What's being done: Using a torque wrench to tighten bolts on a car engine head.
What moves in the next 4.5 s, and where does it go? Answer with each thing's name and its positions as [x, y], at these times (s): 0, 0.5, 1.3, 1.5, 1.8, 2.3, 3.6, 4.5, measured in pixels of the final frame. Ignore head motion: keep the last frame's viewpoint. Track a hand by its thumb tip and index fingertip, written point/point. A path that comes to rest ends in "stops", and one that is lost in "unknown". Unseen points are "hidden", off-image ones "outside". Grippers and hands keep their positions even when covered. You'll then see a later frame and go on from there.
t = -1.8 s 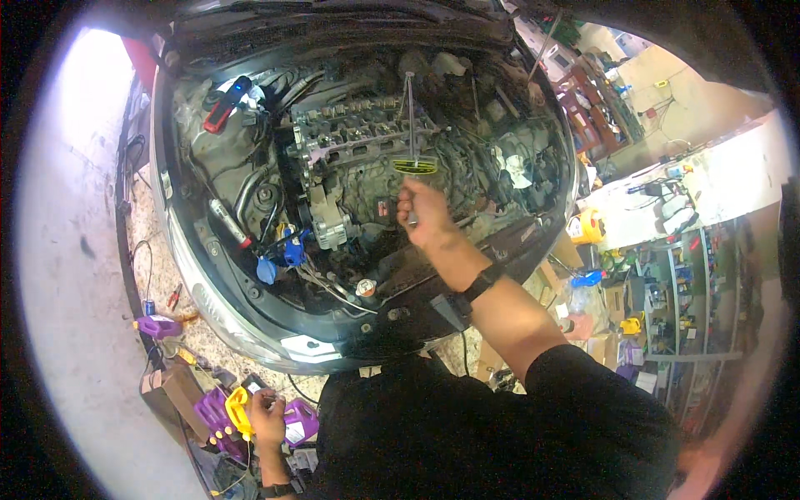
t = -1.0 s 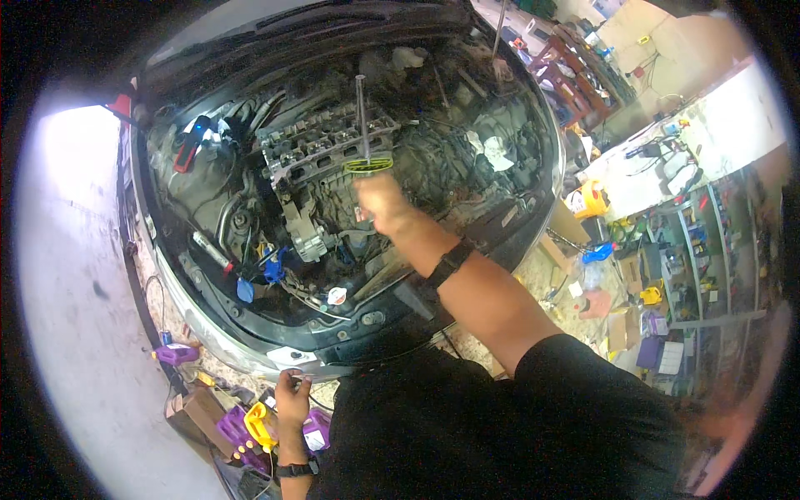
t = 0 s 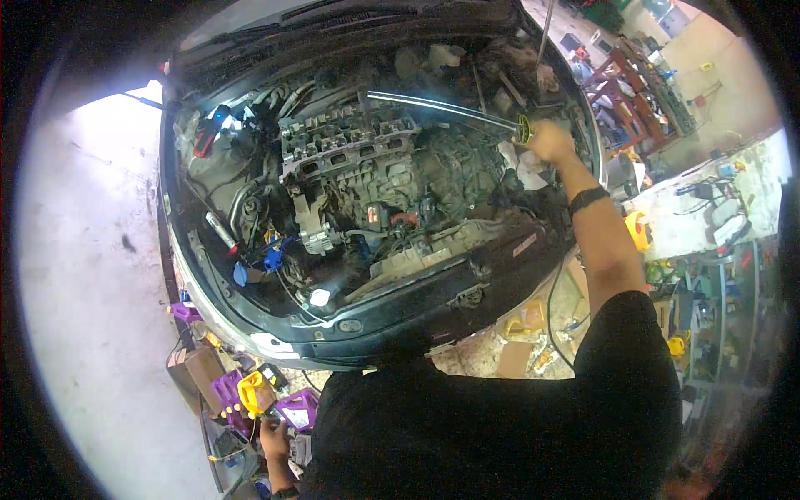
beam torque wrench with yellow scale: [456, 110] [449, 88] [437, 84] [432, 71] [429, 75] [423, 78] [435, 68] [443, 90]
left hand: [282, 423]/[277, 423] [298, 451]/[292, 451] [299, 461]/[293, 463] [308, 464]/[301, 467] [299, 456]/[294, 459] [302, 450]/[296, 453] [384, 83]/[372, 84] [278, 159]/[268, 173]
right hand: [517, 141]/[528, 135] [505, 110]/[515, 103] [496, 83]/[499, 71] [495, 85]/[492, 67] [494, 67]/[483, 61] [489, 77]/[480, 67] [496, 63]/[493, 51] [495, 85]/[498, 75]

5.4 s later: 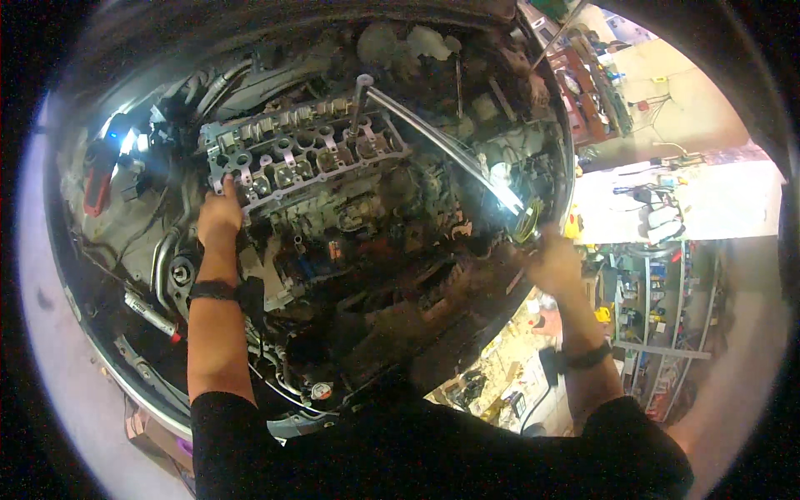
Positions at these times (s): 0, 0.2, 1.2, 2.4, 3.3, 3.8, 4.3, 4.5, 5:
beam torque wrench with yellow scale: [452, 150] [462, 147] [444, 184] [420, 212] [474, 164] [491, 215] [465, 214] [456, 218] [457, 218]
small dark socket bit: hidden hidden hidden hidden [347, 124] [211, 151] [230, 169] stops
left hand: [228, 175]/[210, 195] [230, 174]/[212, 195] [233, 171]/[215, 190] [229, 170]/[211, 182] [358, 142]/[351, 139] [220, 152]/[208, 147] [234, 178]/[222, 177] stops
right hand: [521, 252]/[546, 234] [540, 246]/[534, 235] [510, 293]/[493, 290] [452, 317]/[440, 314] [525, 294]/[516, 284] [520, 334]/[512, 328] [507, 347]/[499, 343] [500, 346]/[494, 343] [498, 345]/[493, 341]

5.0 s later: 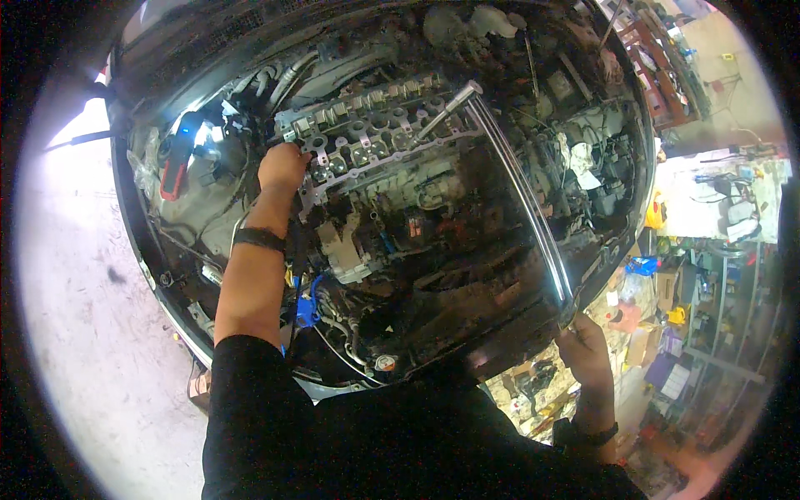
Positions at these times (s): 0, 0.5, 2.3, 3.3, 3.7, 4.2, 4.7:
beam torque wrench with yellow scale: [528, 197] [520, 198] [356, 58] [399, 93] [388, 78] [377, 79] [399, 102]
left hand: [309, 157]/[297, 160] [308, 159]/[296, 163] [310, 184]/[287, 180] [313, 181]/[294, 165] [314, 180]/[295, 163] [312, 181]/[291, 162] [308, 182]/[292, 175]
right hand: [561, 332]/[557, 327] [557, 334]/[558, 331] [433, 41]/[441, 26] [495, 100]/[508, 86] [482, 84]/[497, 70] [472, 74]/[488, 62] [519, 130]/[522, 109]

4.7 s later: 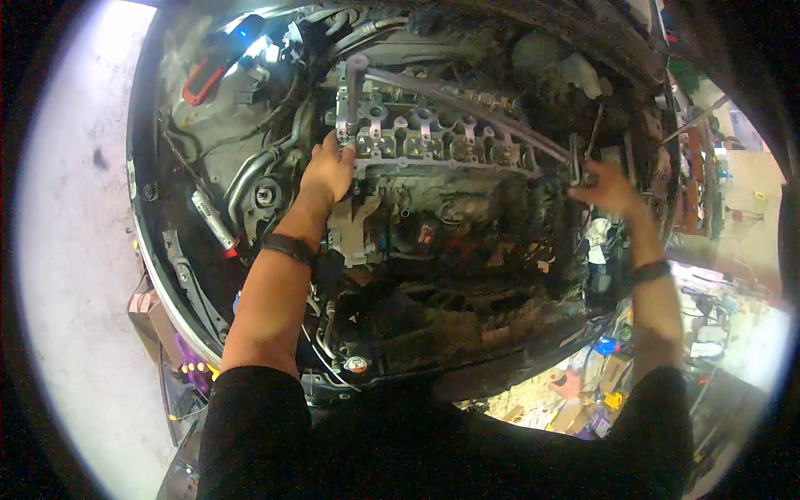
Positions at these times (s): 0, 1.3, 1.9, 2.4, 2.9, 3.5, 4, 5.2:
beam torque wrench with yellow scale: [475, 109] [430, 208] [364, 235] [310, 251] [322, 251] [398, 222] [515, 273] [521, 300]
small dark socket bit: hidden hidden hidden hidden hidden [357, 127] [342, 75] hidden
left hand: [348, 146]/[331, 131] [352, 144]/[332, 130] [365, 143]/[347, 129] [369, 140]/[352, 129] [365, 139]/[352, 119] [362, 132]/[359, 124] [350, 80]/[346, 76] [350, 80]/[343, 70]
right hand: [577, 192]/[585, 172] [477, 353]/[472, 355] [352, 378]/[355, 399] [294, 369]/[291, 392] [312, 363]/[313, 367] [401, 387]/[413, 366] [456, 388]/[457, 389] [469, 360]/[469, 364]

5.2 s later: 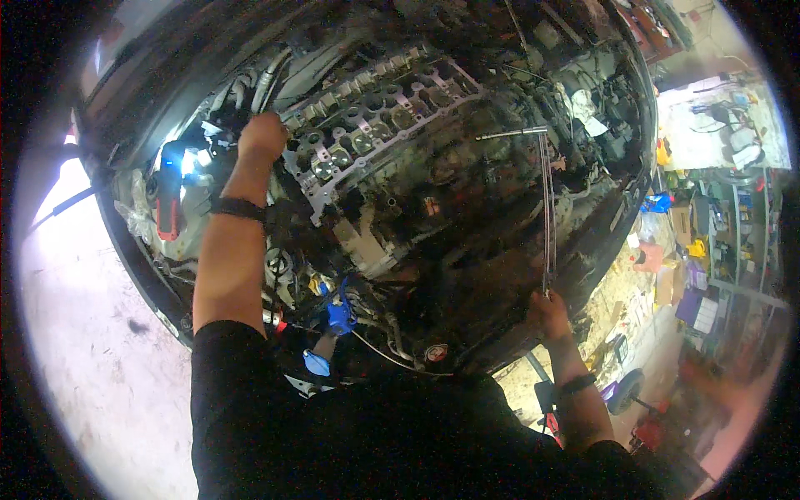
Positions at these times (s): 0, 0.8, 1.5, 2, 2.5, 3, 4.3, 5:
beam torque wrench with yellow scale: [548, 212] [541, 212] [538, 211] [531, 211] [535, 211] [532, 209] [616, 271] [606, 158]
left hand: [281, 132]/[270, 129] [289, 136]/[279, 138] [285, 137]/[280, 134] [271, 153]/[265, 139] [268, 160]/[269, 127] [286, 157]/[287, 132] [382, 458]/[369, 453] [380, 461]/[373, 456]
right hand: [533, 295]/[537, 298] [532, 292]/[535, 296] [530, 292]/[533, 295] [524, 292]/[525, 293] [521, 285]/[527, 290] [517, 294]/[518, 291] [575, 340]/[579, 339] [665, 243]/[668, 220]

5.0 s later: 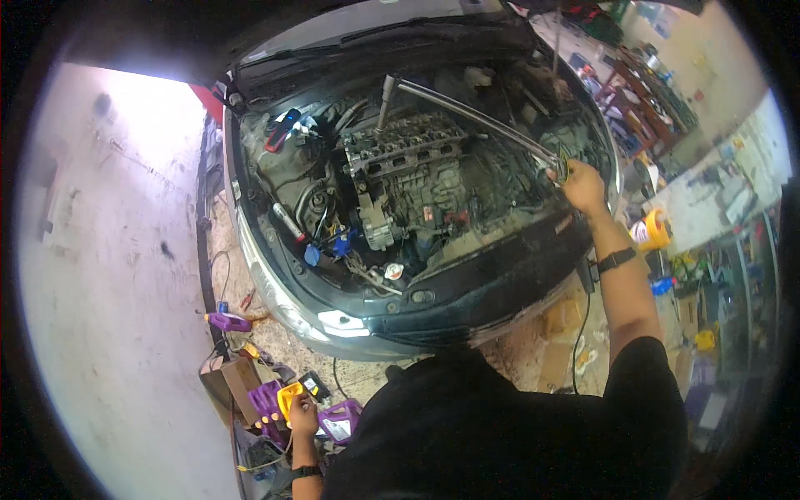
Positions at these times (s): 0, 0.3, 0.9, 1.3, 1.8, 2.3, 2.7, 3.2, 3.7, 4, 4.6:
beam torque wrench with yellow scale: [485, 120] [433, 83] [399, 95] [396, 93] [388, 88] [388, 89] [393, 87] [394, 84] [394, 86] [406, 107] [404, 113]
left hand: [312, 406]/[308, 398] [348, 441]/[340, 437] [369, 478]/[365, 478] [368, 453]/[361, 454] [367, 461]/[361, 462] [361, 378]/[353, 375] [320, 157]/[317, 150] [351, 92]/[336, 104] [360, 91]/[343, 104] [350, 96]/[342, 108] [348, 95]/[342, 107]
right hand: [548, 171]/[562, 170] [488, 101]/[501, 97] [445, 96]/[456, 91] [441, 92]/[454, 88] [436, 77]/[435, 70] [434, 84]/[438, 76] [439, 83]/[444, 75] [440, 78]/[442, 72] [451, 78]/[453, 71] [472, 121]/[470, 103] [480, 121]/[469, 125]

